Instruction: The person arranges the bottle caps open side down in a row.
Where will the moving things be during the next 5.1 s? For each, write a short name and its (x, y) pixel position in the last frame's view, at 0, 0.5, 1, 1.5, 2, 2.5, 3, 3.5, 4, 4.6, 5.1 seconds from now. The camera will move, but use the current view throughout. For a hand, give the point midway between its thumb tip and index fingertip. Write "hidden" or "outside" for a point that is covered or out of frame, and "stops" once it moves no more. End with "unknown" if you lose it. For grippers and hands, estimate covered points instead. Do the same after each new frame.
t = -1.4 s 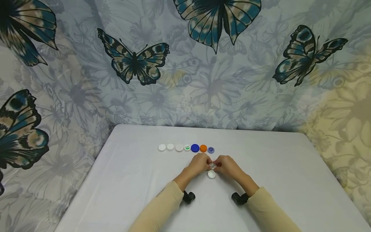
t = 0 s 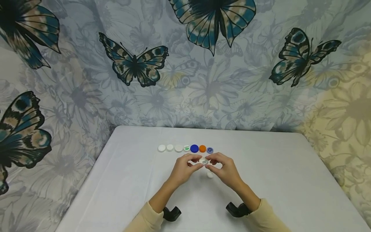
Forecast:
white bottle cap with small gray logo: (204, 161) (203, 160) (203, 160) (203, 164) (203, 162) (207, 159) (215, 153) (219, 149) stops
left hand: (208, 162) (206, 160) (206, 160) (206, 161) (208, 164) (211, 160) (219, 153) (224, 150) (224, 151) (216, 163) (214, 176)
right hand: (211, 163) (211, 163) (212, 161) (209, 165) (209, 164) (212, 161) (220, 154) (225, 151) (224, 151) (225, 160) (219, 176)

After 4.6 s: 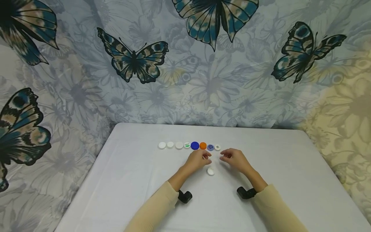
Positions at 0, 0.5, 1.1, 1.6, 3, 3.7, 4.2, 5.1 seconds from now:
white bottle cap with green lettering: (211, 171) (211, 171) (211, 172) (208, 168) (204, 157) (207, 156) (206, 157) (209, 154)
left hand: (217, 160) (215, 173) (215, 174) (213, 170) (208, 158) (210, 156) (210, 158) (214, 156)
right hand: (226, 157) (219, 174) (217, 174) (215, 170) (212, 160) (214, 157) (211, 160) (215, 156)

